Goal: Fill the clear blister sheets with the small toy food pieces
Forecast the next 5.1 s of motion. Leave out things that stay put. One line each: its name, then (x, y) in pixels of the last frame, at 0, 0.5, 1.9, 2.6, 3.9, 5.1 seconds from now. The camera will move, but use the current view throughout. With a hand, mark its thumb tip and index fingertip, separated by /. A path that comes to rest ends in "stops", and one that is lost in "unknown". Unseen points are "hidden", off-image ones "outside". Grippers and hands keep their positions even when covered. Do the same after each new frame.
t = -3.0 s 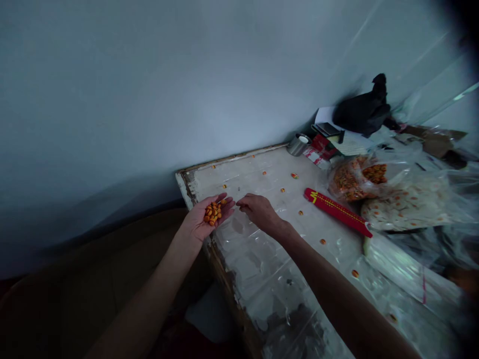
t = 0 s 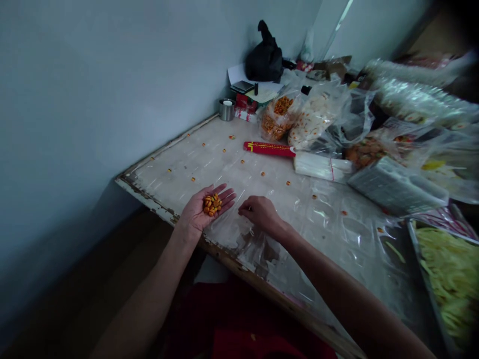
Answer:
handful of small orange toy burgers: (212, 204) (232, 214) (268, 212) (287, 221) (313, 247) (362, 283)
left hand: (215, 188)/(226, 185) (235, 195)/(247, 198) (276, 194)/(286, 196) (288, 201)/(298, 203) (328, 238)/(327, 229) (387, 277)/(394, 273)
right hand: (241, 211)/(239, 211) (248, 208)/(237, 209) (280, 214)/(275, 211) (307, 245)/(305, 246) (362, 266)/(358, 261) (419, 286)/(408, 276)

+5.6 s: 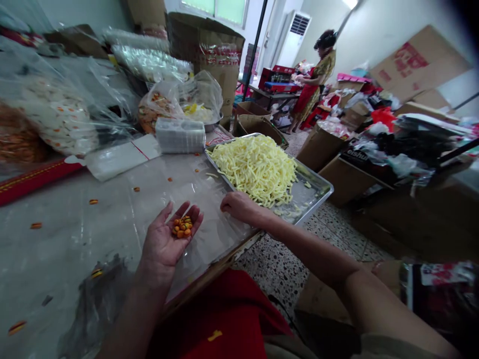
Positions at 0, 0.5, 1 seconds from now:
handful of small orange toy burgers: (182, 227) (175, 229) (134, 242)
left hand: (173, 206)/(186, 204) (162, 210)/(175, 205) (135, 223)/(130, 221)
right hand: (225, 209)/(220, 212) (193, 216)/(190, 213) (168, 235)/(164, 228)

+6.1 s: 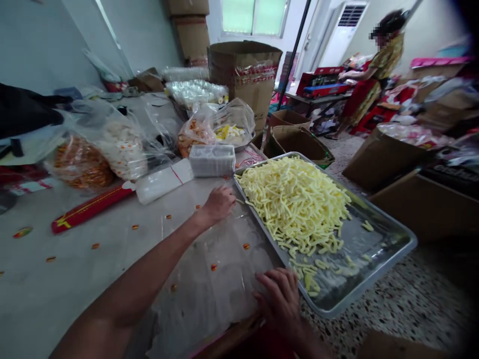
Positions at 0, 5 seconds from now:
left hand: (232, 203)/(230, 206) (198, 123)/(193, 122)

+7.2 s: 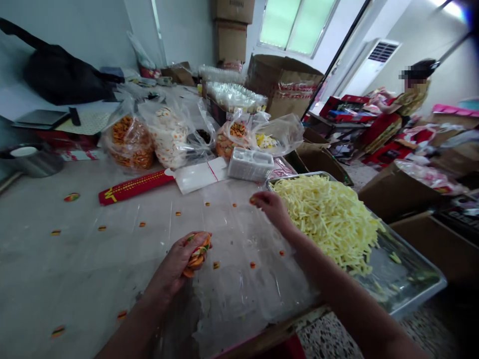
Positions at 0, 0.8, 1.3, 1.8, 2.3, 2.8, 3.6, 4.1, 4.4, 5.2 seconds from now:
handful of flat orange toy food pieces: (198, 255) (143, 279) (21, 343) (115, 295) (184, 259) (210, 232) (182, 229) (156, 239) (147, 246) (109, 272)
flat orange and green toy food piece: (72, 197) (72, 197) (129, 198) (188, 199) (241, 201) stops
left hand: (210, 235)/(209, 239) (148, 249)/(154, 261) (17, 321)/(48, 326) unknown
right hand: (253, 203)/(249, 200) (215, 183)/(214, 185) (60, 200)/(68, 198) (180, 204)/(188, 199) (241, 200)/(242, 198) (218, 211)/(216, 215) (213, 203)/(209, 205) (189, 207)/(188, 207) (193, 214)/(189, 217) (157, 211)/(155, 211)

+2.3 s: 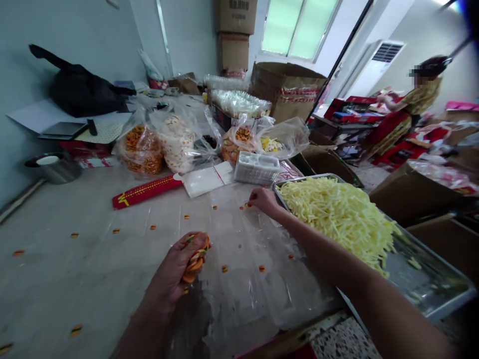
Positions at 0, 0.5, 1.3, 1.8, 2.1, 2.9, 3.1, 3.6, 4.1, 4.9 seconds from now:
handful of flat orange toy food pieces: (195, 260) (219, 234) (192, 231) (168, 241) (159, 247) (124, 272) (112, 275) (105, 286) (58, 295) (66, 303)
left hand: (209, 235)/(205, 238) (227, 216)/(224, 224) (197, 217)/(197, 218) (179, 221)/(178, 223) (171, 227)/(169, 231) (133, 247)/(141, 244) (118, 253)/(126, 247) (110, 259)/(111, 243) (58, 267)/(69, 273) (80, 275)/(80, 266)
right hand: (249, 203)/(249, 202) (227, 213)/(224, 218) (221, 206)/(217, 208) (198, 210)/(197, 210) (202, 217)/(198, 220) (168, 214)/(165, 214) (160, 221)/(159, 219) (110, 255)/(120, 255) (131, 230)/(130, 235) (78, 269)/(88, 268)

